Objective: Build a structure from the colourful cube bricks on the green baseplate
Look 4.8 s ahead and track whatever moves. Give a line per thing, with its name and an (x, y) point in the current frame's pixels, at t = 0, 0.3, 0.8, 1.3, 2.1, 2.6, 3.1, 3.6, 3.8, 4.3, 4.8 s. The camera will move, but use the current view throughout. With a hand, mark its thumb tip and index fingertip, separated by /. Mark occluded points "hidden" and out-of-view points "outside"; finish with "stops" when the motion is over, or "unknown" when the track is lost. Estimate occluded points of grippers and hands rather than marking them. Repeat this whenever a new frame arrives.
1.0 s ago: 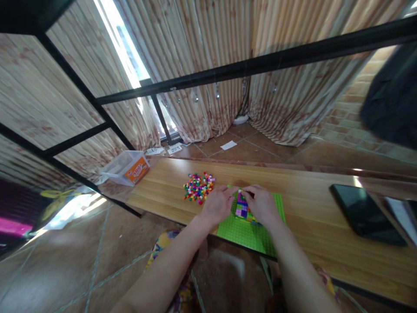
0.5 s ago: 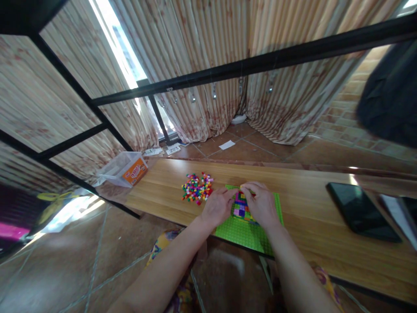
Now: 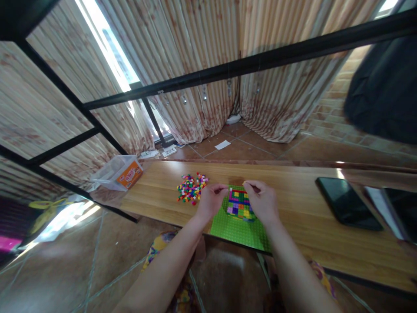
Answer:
left hand: (227, 190)/(232, 191) (227, 189)/(231, 188) (228, 192)/(229, 185) (230, 191)/(231, 186) (231, 191)/(231, 189) (226, 194)/(231, 187) (196, 170)/(197, 167) (178, 174)/(180, 171) (178, 174)/(181, 170) (181, 175)/(184, 171) (191, 180)/(197, 180)
right hand: (246, 183)/(242, 185) (250, 181)/(247, 182) (250, 181)/(248, 183) (248, 184)/(244, 186) (248, 186)/(244, 188) (258, 183)/(256, 184) (241, 199)/(244, 198) (199, 205)/(199, 204) (201, 200)/(204, 200) (199, 198)/(202, 199) (206, 200)/(206, 197)

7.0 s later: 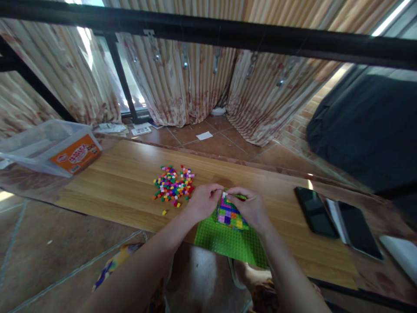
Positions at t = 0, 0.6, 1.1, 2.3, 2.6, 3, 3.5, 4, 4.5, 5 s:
small white cube brick: hidden hidden hidden hidden hidden (198, 177) (220, 188) (226, 189) stops
left hand: (220, 192)/(227, 192) (226, 192)/(229, 194) (206, 178)/(211, 179) (179, 188)/(183, 191) (179, 187)/(182, 190) (197, 180)/(199, 182) (225, 197)/(222, 188) (229, 193)/(225, 187) (215, 186)/(220, 184) (222, 190)/(225, 190)
right hand: (227, 196)/(225, 195) (226, 195)/(226, 181) (236, 190)/(236, 184) (231, 215)/(230, 189) (227, 217)/(226, 190) (236, 193)/(235, 185) (226, 199)/(220, 194) (228, 197)/(224, 193) (224, 193)/(224, 192) (222, 193)/(223, 192)

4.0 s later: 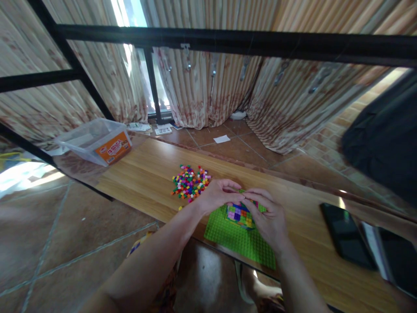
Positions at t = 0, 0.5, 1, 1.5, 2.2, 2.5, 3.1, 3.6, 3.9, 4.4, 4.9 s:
small white cube brick: (242, 193) (239, 196) (238, 194) (237, 194) stops
small white cube brick: hidden hidden hidden hidden hidden hidden (227, 184) (237, 192) (236, 195) stops
left hand: (246, 197)/(242, 191) (230, 188)/(236, 188) (237, 193)/(240, 194) (237, 194)/(240, 194) (194, 176)/(198, 176) (196, 176)/(198, 177) (226, 184)/(227, 187) (241, 196)/(238, 195) (229, 193)/(232, 199) (229, 196)/(231, 203) (231, 196)/(232, 202)
right hand: (244, 201)/(241, 197) (240, 197)/(240, 196) (238, 196)/(238, 196) (237, 197)/(239, 198) (249, 195)/(249, 194) (249, 195)/(249, 195) (247, 194)/(244, 189) (238, 197)/(236, 195) (237, 198)/(235, 196) (235, 197)/(234, 195) (236, 195)/(237, 193)

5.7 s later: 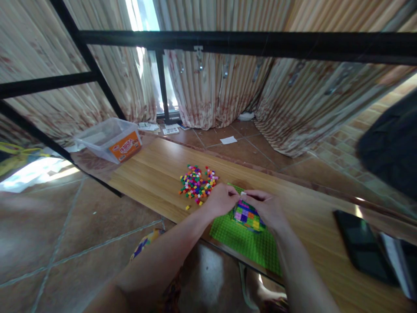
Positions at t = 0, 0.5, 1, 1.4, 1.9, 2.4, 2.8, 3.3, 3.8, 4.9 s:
small white cube brick: hidden hidden hidden hidden hidden hidden (237, 176) (231, 184) (224, 192) (214, 180)
small orange cube brick: hidden hidden hidden hidden hidden hidden (237, 180) (240, 187) (227, 194) (219, 193)
left hand: (238, 197)/(240, 203) (196, 173)/(201, 172) (213, 176)/(214, 176) (204, 179)/(206, 179) (210, 175)/(211, 176) (211, 171)/(212, 176) (239, 174)/(237, 178) (240, 189)/(240, 191) (227, 192)/(225, 197) (217, 186)/(215, 191)
right hand: (240, 195)/(242, 193) (260, 193)/(257, 193) (255, 193)/(252, 196) (256, 195)/(252, 196) (255, 195)/(251, 196) (256, 193)/(253, 194) (253, 187)/(254, 181) (239, 192)/(235, 190) (224, 196)/(223, 198) (222, 197)/(217, 193)

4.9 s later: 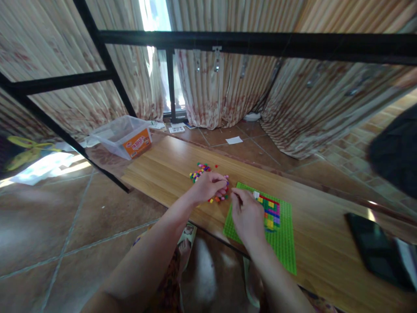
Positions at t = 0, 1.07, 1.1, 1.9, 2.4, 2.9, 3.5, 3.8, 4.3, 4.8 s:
small white cube brick: (227, 178) (229, 176) (229, 176) (257, 195) stops
left hand: (229, 184)/(227, 189) (232, 179)/(225, 179) (233, 178)/(226, 180) (259, 191)/(254, 194) (252, 195)/(253, 199) (252, 194)/(254, 199) (258, 193)/(253, 198) (258, 193)/(254, 198) (209, 180)/(211, 181) (208, 194)/(213, 194)
right hand: (235, 195)/(228, 191) (225, 200)/(223, 200) (225, 199)/(223, 199) (261, 199)/(256, 197) (261, 198)/(256, 197) (260, 196)/(256, 197) (260, 196)/(257, 198) (261, 196)/(258, 198) (273, 192)/(274, 191) (269, 193)/(269, 192)

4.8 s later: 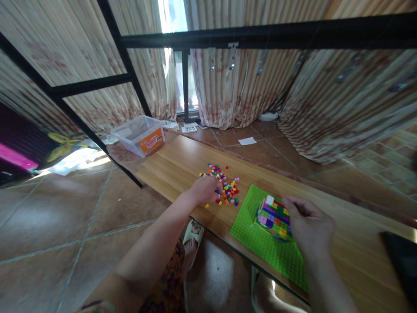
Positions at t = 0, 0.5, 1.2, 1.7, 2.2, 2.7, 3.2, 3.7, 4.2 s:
small white cube brick: hidden hidden (230, 185) (268, 193) (279, 194) (273, 199) stops
left hand: (217, 196)/(222, 196) (222, 189)/(221, 193) (228, 189)/(229, 192) (275, 197)/(272, 194) (273, 196)/(280, 191) (264, 195)/(271, 196) (268, 195)/(275, 201) (267, 193)/(273, 196) (213, 173)/(218, 173)
right hand: (285, 200)/(284, 199) (283, 200)/(283, 199) (285, 199)/(283, 199) (274, 196)/(269, 192) (283, 198)/(278, 196) (276, 200)/(273, 199) (275, 200)/(272, 199) (277, 200)/(275, 196) (290, 202)/(286, 202)

